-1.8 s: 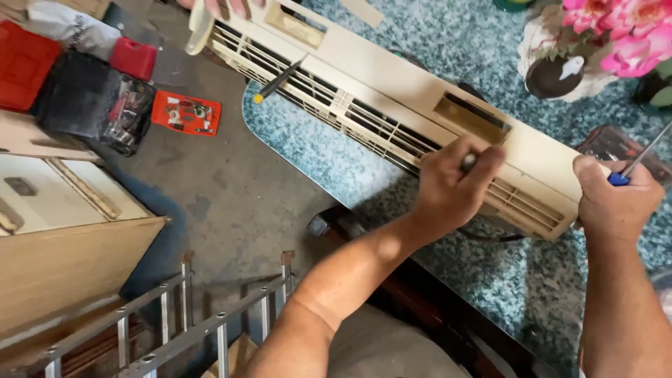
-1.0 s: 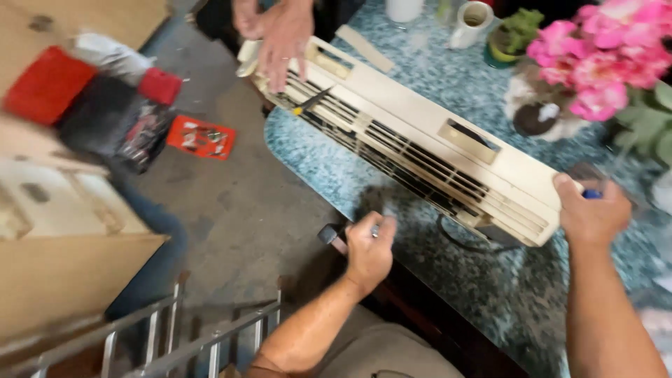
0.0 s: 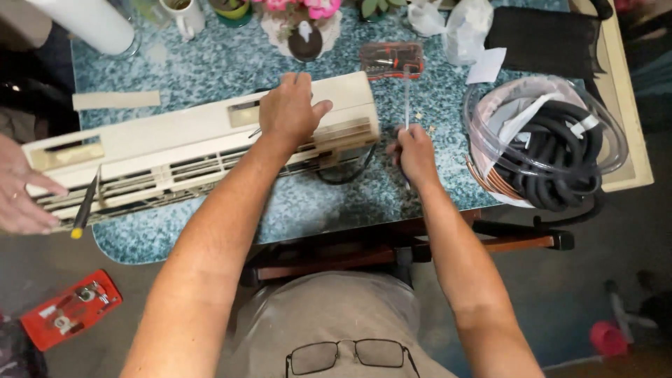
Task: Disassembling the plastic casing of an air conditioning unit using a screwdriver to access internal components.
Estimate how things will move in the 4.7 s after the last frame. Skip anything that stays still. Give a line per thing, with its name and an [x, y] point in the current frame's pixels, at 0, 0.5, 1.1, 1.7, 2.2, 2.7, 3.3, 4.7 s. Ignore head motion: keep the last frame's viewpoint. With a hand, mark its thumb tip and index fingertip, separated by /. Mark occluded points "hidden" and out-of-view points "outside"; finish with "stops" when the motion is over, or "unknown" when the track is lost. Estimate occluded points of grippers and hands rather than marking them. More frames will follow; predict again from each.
cream air conditioner unit: [189, 152] [167, 159] [154, 171] [163, 171] [160, 173] [169, 175] [196, 199] [227, 161]
blue-handled screwdriver: [406, 131] [412, 145] [409, 121] [402, 134] [415, 144] [392, 131] hidden [416, 161]
small silver screwdriver: [256, 132] [348, 68] [348, 61] [362, 52] [360, 53] [351, 37] [242, 48] hidden
left hand: [329, 106]/[305, 94] [333, 87]/[303, 93] [331, 90]/[301, 92] [343, 89]/[313, 94] [339, 87]/[309, 90] [338, 85]/[313, 89] [327, 76]/[312, 92] [298, 73]/[306, 90]
right hand: [399, 133]/[394, 134] [418, 157]/[408, 149] [420, 132]/[405, 122] [417, 147]/[404, 134] [414, 171]/[412, 160] [390, 126]/[391, 124] [345, 99]/[338, 113] [420, 92]/[412, 73]

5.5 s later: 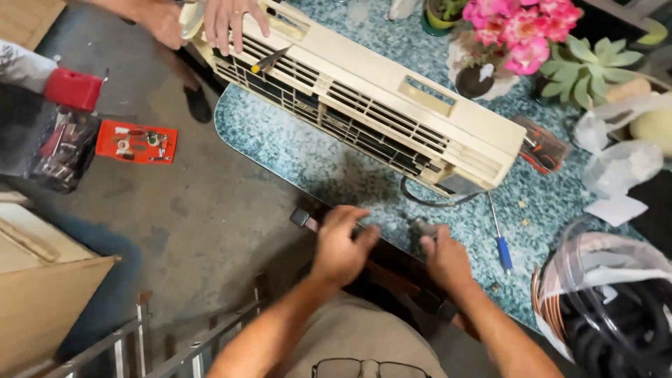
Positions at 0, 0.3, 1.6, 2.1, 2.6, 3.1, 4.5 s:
small silver screwdriver: [422, 226] [451, 234] [428, 209] stops
black screwdriver with yellow cap: [270, 60] [270, 60] [275, 63] [281, 65] [273, 57] [280, 50] [282, 21]
left hand: [377, 228]/[368, 212] [324, 183]/[324, 186] [282, 82]/[284, 81] [281, 63]/[281, 53] [279, 63]/[280, 50] [276, 48]/[274, 25] [284, 62]/[282, 29]
right hand: [425, 239]/[432, 237] [453, 242]/[461, 237] [286, 72]/[285, 80] [290, 77]/[287, 81] [282, 67]/[279, 69] [292, 67]/[287, 69] [303, 39]/[299, 44]

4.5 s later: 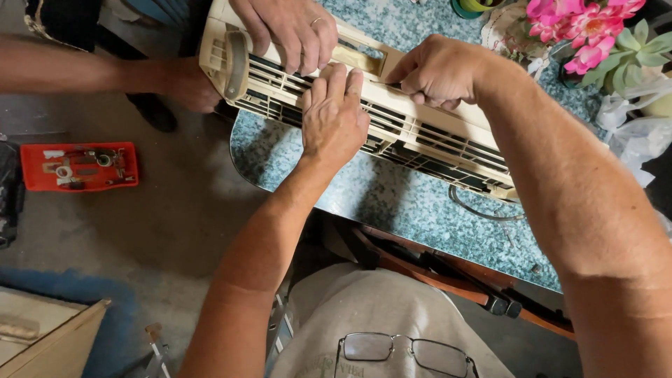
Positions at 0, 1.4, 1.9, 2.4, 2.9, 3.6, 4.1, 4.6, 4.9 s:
small silver screwdriver: [544, 259] [544, 259] [544, 259] [544, 259] hidden hidden [514, 250] [380, 167] [370, 132]
black screwdriver with yellow cap: [397, 86] [395, 97] [400, 86] [402, 91] [408, 110] [398, 122] [400, 130] [398, 93] [422, 111]
left hand: [356, 108]/[356, 71] [360, 105]/[356, 72] [361, 108]/[346, 95] [399, 115]/[407, 131] [430, 104]/[422, 113] [411, 111]/[403, 111] [418, 121]/[411, 126] [406, 90]/[400, 99] [408, 113]/[414, 117]
right hand: [402, 93]/[387, 92] [397, 101]/[387, 94] [414, 94]/[391, 88] [410, 100]/[407, 97] [531, 136]/[534, 138] [494, 229]/[497, 225] [505, 250]/[511, 250] [386, 195]/[391, 177] [363, 136]/[374, 118]

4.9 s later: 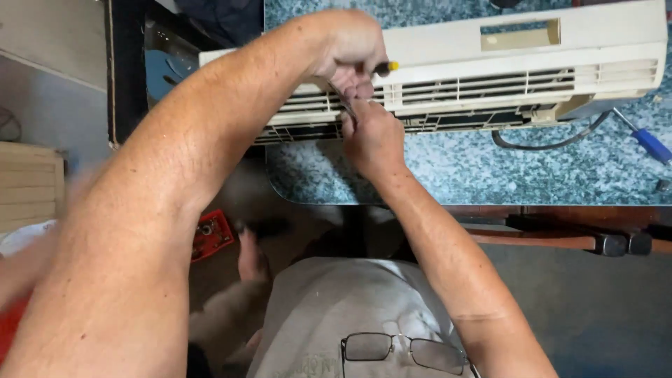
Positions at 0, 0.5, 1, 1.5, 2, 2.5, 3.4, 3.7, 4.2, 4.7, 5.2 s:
cream air conditioner unit: [415, 79] [423, 71] [399, 84] [384, 74] [379, 79] [374, 88] [370, 88] [369, 86] [373, 87] [374, 91] [373, 92]
small silver screwdriver: [350, 110] [336, 94] [339, 109] [338, 109] [338, 113] [336, 116] [334, 118] [339, 119] [333, 157] [342, 136] [341, 131]
black screwdriver with yellow cap: [382, 67] [392, 83] [386, 92] [380, 88] [382, 88] [387, 88] [391, 84] [389, 84] [390, 88] stops
left hand: [368, 76]/[380, 77] [382, 95]/[382, 80] [364, 95]/[359, 84] [362, 87]/[350, 80] [363, 86]/[355, 80] [367, 93]/[353, 65] [371, 87]/[361, 73] [368, 89]/[356, 69] [367, 91]/[361, 77] [373, 98]/[358, 72] [374, 98]/[359, 70]
right hand: [347, 117]/[349, 96] [339, 106]/[337, 100] [331, 106]/[334, 99] [337, 100]/[332, 88] [339, 94]/[330, 93] [329, 91]/[327, 95] [329, 89]/[328, 106] [336, 96]/[334, 103] [319, 115]/[325, 121] [326, 100]/[336, 113] [324, 95]/[338, 102]

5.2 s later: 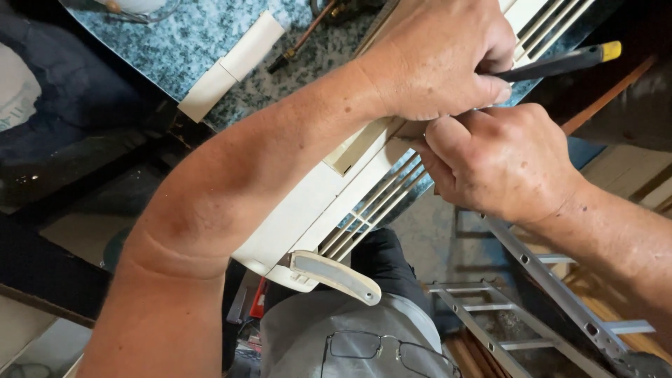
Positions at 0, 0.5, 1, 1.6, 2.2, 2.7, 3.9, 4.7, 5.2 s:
cream air conditioner unit: [441, 68] [445, 61] [448, 63] [451, 65] [472, 40] [474, 34] [466, 44] [481, 33] [470, 61]
small silver screwdriver: [418, 139] [412, 144] [409, 143] [421, 168] [416, 120] [388, 161] [387, 151] [429, 149] [421, 151]
black screwdriver with yellow cap: [551, 66] [548, 69] [549, 67] [558, 77] hidden hidden hidden [542, 47] [542, 47]
left hand: [492, 88]/[460, 75] [501, 91]/[464, 89] [494, 87]/[462, 84] [510, 97]/[487, 95] [501, 28]/[502, 37] [531, 1]/outside outside [507, 84]/outside [497, 83]/outside
right hand: [419, 140]/[450, 135] [421, 140]/[449, 144] [420, 138]/[444, 142] [427, 163]/[465, 177] [404, 130]/[442, 140] [375, 137]/[427, 138] [380, 134]/[409, 131] [442, 155]/[472, 173] [427, 146]/[464, 159]

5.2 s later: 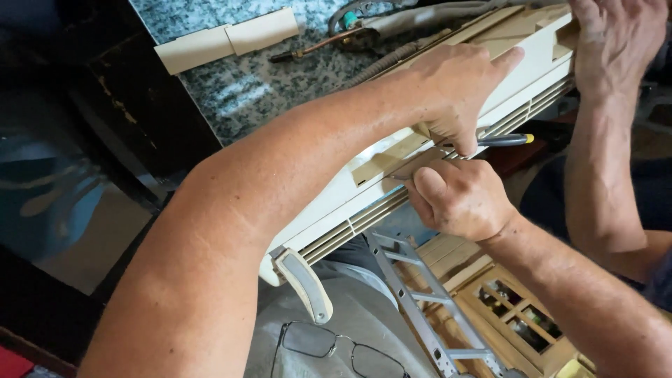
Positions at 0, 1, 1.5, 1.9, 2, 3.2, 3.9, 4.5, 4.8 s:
cream air conditioner unit: [446, 126] [446, 122] [444, 122] [443, 118] [446, 118] [439, 115] [440, 111] [444, 115] [450, 115]
small silver screwdriver: [405, 178] [399, 190] [396, 185] [392, 182] [393, 183] [381, 189] stops
left hand: [460, 149]/[515, 58] [461, 153]/[513, 56] [460, 150]/[516, 43] [461, 146]/[518, 35] [460, 146]/[518, 36] [461, 148]/[518, 39] [463, 149]/[521, 34] stops
right hand: [412, 177]/[436, 194] [411, 203]/[421, 212] [403, 198]/[420, 209] [424, 181]/[417, 195] [423, 178]/[420, 194] [384, 196]/[404, 205] [381, 201]/[398, 209] [378, 204]/[393, 212] [380, 210]/[402, 220]

